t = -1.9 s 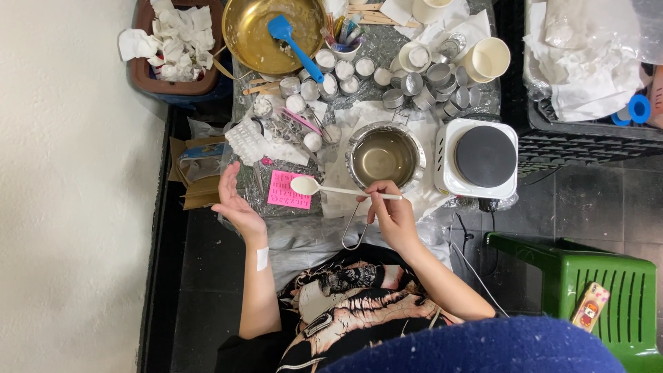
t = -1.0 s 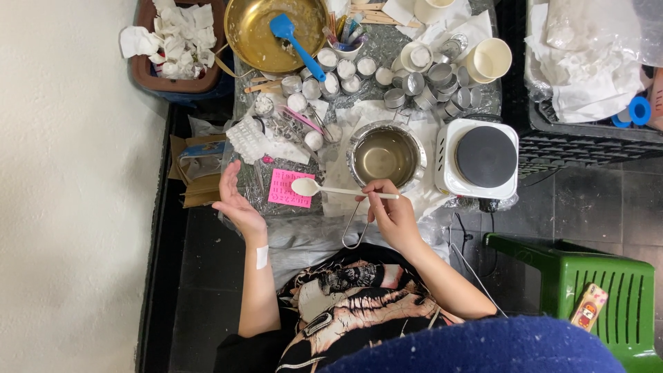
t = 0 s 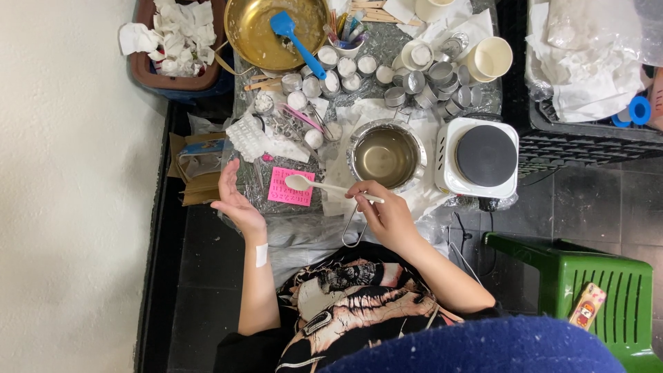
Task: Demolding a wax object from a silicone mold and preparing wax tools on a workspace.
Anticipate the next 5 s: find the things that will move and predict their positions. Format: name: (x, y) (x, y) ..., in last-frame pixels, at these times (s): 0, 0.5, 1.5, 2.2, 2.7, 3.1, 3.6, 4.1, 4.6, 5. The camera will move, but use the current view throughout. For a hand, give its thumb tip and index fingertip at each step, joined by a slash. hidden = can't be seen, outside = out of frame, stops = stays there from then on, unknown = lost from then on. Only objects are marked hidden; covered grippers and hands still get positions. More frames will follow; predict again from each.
white plastic spoon: (335, 189) (332, 187) (436, 170) (423, 173) (422, 170) (420, 171) (388, 172) (349, 180) (343, 184) (342, 187)
right hand: (358, 199)/(352, 193) (356, 201)/(349, 194) (473, 181)/(464, 180) (459, 181)/(449, 179) (465, 178)/(453, 178) (461, 178)/(449, 177) (431, 173)/(420, 173) (385, 178)/(377, 178) (374, 185)/(365, 183) (371, 188)/(363, 187)

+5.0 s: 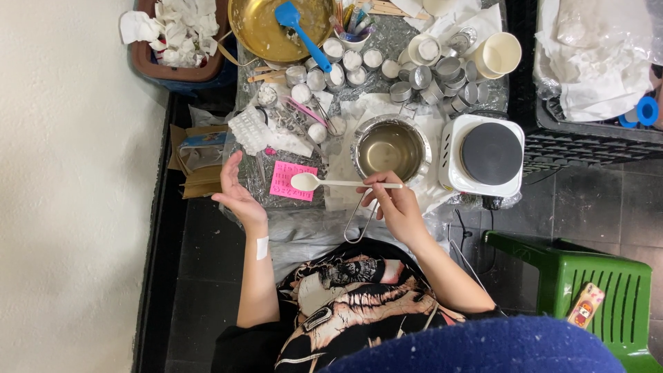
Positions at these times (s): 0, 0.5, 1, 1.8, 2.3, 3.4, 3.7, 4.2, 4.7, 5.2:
white plastic spoon: (346, 183) (350, 187) (343, 190) (332, 183) (351, 178) (426, 171) (420, 170) (367, 179) (348, 183) (347, 183)
right hand: (375, 185)/(367, 183) (377, 191)/(370, 188) (368, 195)/(361, 192) (355, 196)/(349, 189) (378, 191)/(371, 185) (468, 177)/(457, 176) (465, 175)/(454, 175) (403, 178)/(394, 176) (377, 184)/(368, 182) (374, 183)/(367, 182)

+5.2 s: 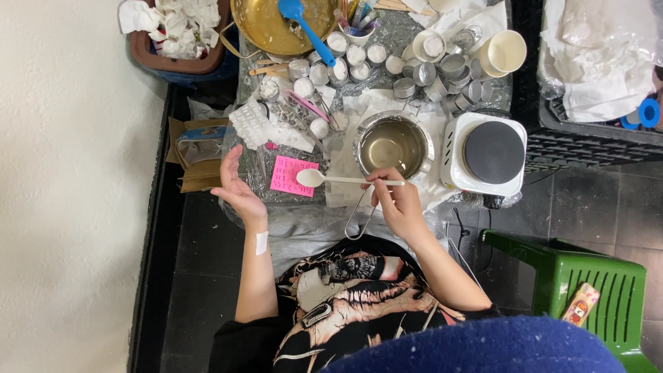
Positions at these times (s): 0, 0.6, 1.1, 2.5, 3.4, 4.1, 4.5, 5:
white plastic spoon: (349, 180) (341, 183) (332, 181) (324, 176) (325, 179) (323, 181) stops
right hand: (376, 181)/(369, 180) (364, 184)/(359, 182) (355, 184)/(349, 180) (344, 178)/(342, 176) (345, 181)/(342, 178) (343, 184)/(340, 182) (343, 184)/(340, 181) (339, 190)/(334, 186)

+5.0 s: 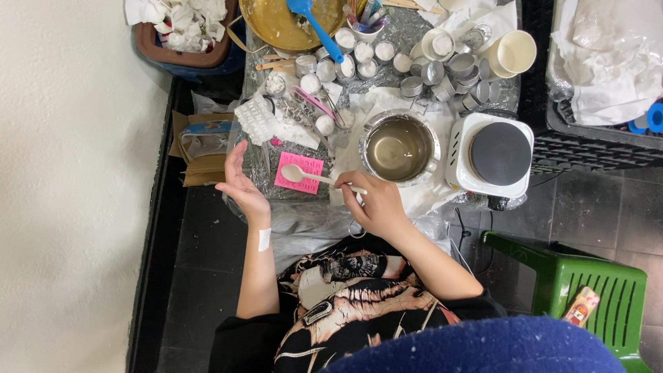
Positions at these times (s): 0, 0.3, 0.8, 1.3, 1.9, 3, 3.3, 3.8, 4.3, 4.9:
white plastic spoon: (324, 180) (323, 183) (337, 173) (447, 163) (444, 169) stops
needle tool with pink head: (276, 142) (276, 142) (276, 142) (276, 142) hidden (269, 187) (270, 186) (272, 185) (273, 181) (260, 186)
left hand: (216, 187)/(243, 144) (216, 187)/(244, 144) (216, 186)/(243, 144) (292, 159)/(294, 151) (286, 149)/(286, 147) (264, 187)/(262, 188) (263, 185)/(261, 186) (265, 182)/(262, 184) (270, 179)/(266, 179) (257, 182)/(256, 184)
right hand: (345, 188)/(340, 183) (344, 190)/(340, 187) (360, 182)/(354, 179) (489, 173)/(478, 172) (484, 181)/(475, 179) (482, 179)/(473, 177) stops

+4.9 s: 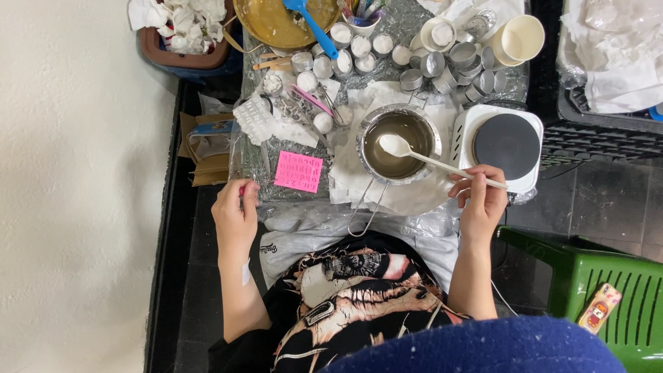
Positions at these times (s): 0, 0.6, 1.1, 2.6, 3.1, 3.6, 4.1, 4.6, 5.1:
needle tool with pink head: (256, 188) (263, 185) (264, 183) (275, 190) (277, 189) (274, 186) (277, 185) (274, 184) (283, 180)
left hand: (253, 184)/(253, 186) (258, 183)/(256, 183) (258, 181)/(256, 181) (275, 194)/(270, 196) (277, 194)/(272, 196) (270, 190)/(268, 190) (273, 190)/(270, 191) (270, 188)/(267, 190) (281, 184)/(277, 185)

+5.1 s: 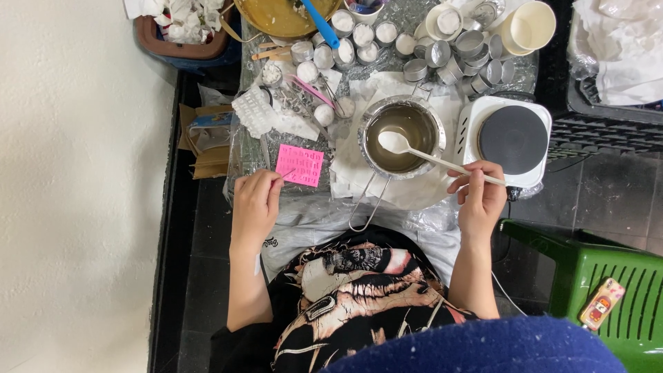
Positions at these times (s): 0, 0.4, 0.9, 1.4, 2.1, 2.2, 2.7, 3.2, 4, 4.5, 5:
white plastic spoon: (440, 162) (441, 162) (441, 162) (440, 162) (440, 162) (440, 162) (432, 162) (416, 159) (443, 164) (444, 162) (386, 170)
needle tool with pink head: (283, 176) (279, 177) (286, 178) (279, 178) (276, 172) (275, 171) (271, 168) (267, 173) stops
left hand: (281, 180)/(278, 181) (276, 180)/(273, 182) (284, 181)/(280, 182) (272, 181)/(273, 183) (271, 175)/(270, 180) (270, 175)/(269, 179) (265, 175)/(265, 180) (261, 177)/(261, 180) (260, 176)/(261, 178) (259, 177)/(259, 180) (262, 180)/(263, 184)
right hand: (479, 169)/(470, 168) (479, 169)/(471, 168) (480, 169)/(471, 168) (478, 169)/(470, 168) (477, 169)/(469, 169) (475, 170)/(467, 169) (473, 170)/(463, 168) (458, 165)/(450, 163) (478, 172)/(471, 171) (489, 170)/(478, 169) (427, 172)/(419, 171)

